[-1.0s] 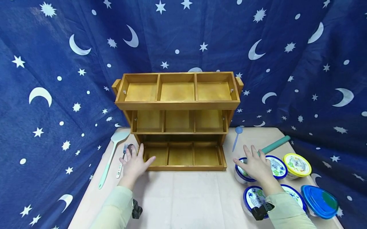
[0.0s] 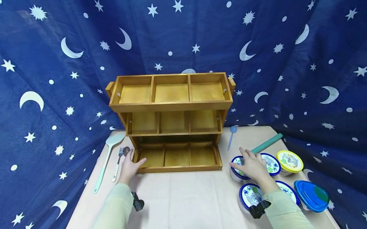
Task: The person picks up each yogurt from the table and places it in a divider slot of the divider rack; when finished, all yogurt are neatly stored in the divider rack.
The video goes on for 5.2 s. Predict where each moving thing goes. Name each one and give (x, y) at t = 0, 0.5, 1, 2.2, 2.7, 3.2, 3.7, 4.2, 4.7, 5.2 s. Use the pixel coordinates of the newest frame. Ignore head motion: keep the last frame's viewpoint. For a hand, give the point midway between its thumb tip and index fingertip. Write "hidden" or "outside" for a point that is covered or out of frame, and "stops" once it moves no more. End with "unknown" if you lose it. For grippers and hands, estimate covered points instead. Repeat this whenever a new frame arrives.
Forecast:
blue-lidded yogurt cup: (241, 169) (241, 169) (241, 169) (240, 167) (240, 163) (237, 153) (234, 143) (233, 140) (223, 145) (208, 148)
left hand: (140, 155) (141, 160) stops
right hand: (240, 156) (239, 158) (238, 162) (241, 167) (242, 163) (239, 153) (238, 144) (239, 141) (227, 146) (211, 149)

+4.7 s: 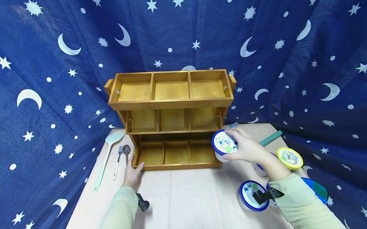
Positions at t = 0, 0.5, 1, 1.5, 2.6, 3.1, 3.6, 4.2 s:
blue-lidded yogurt cup: (225, 144) (209, 147) (190, 148) (174, 152) (159, 156) (157, 155) (155, 155) (152, 155)
right hand: (228, 144) (211, 147) (191, 149) (176, 153) (161, 158) (159, 157) (157, 156) (156, 156)

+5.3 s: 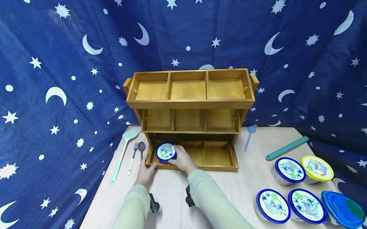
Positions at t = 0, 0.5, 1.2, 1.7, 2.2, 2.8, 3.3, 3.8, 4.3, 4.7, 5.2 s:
right hand: (174, 154) (176, 153) (197, 153) (212, 154) (228, 154) (244, 157) (252, 167) (259, 180) (262, 191) (261, 195) (266, 203)

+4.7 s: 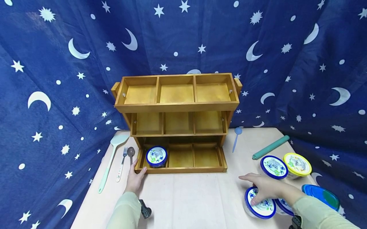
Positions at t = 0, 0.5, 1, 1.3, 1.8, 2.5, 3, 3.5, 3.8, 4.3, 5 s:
blue-lidded yogurt cup: (259, 203) (259, 203) (260, 203) (258, 201) (251, 193) (244, 188) (245, 188) (238, 181) (229, 174) (213, 163) (190, 155)
right hand: (249, 192) (253, 199) (252, 200) (251, 199) (245, 191) (246, 187) (248, 189) (241, 182) (233, 174) (217, 164) (192, 156)

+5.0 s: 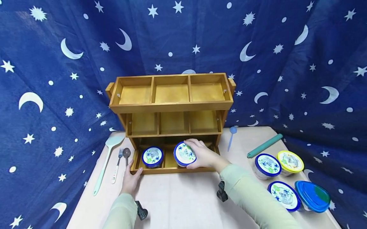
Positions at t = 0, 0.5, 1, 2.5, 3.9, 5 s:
blue-lidded yogurt cup: (185, 155) (179, 153) stops
right hand: (188, 155) (182, 154) (180, 155) (182, 157) (221, 153) (264, 155)

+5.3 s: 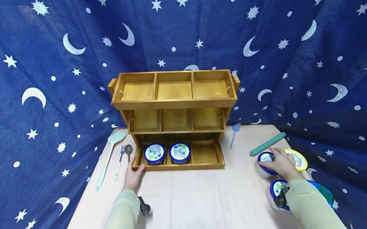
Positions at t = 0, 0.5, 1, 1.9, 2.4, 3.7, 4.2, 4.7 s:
blue-lidded yogurt cup: (268, 164) (267, 164) (263, 164) (260, 165) (248, 158) (235, 152) (227, 149) (218, 149)
right hand: (270, 156) (271, 158) (266, 160) (264, 164) (252, 157) (239, 149) (230, 148) (221, 147)

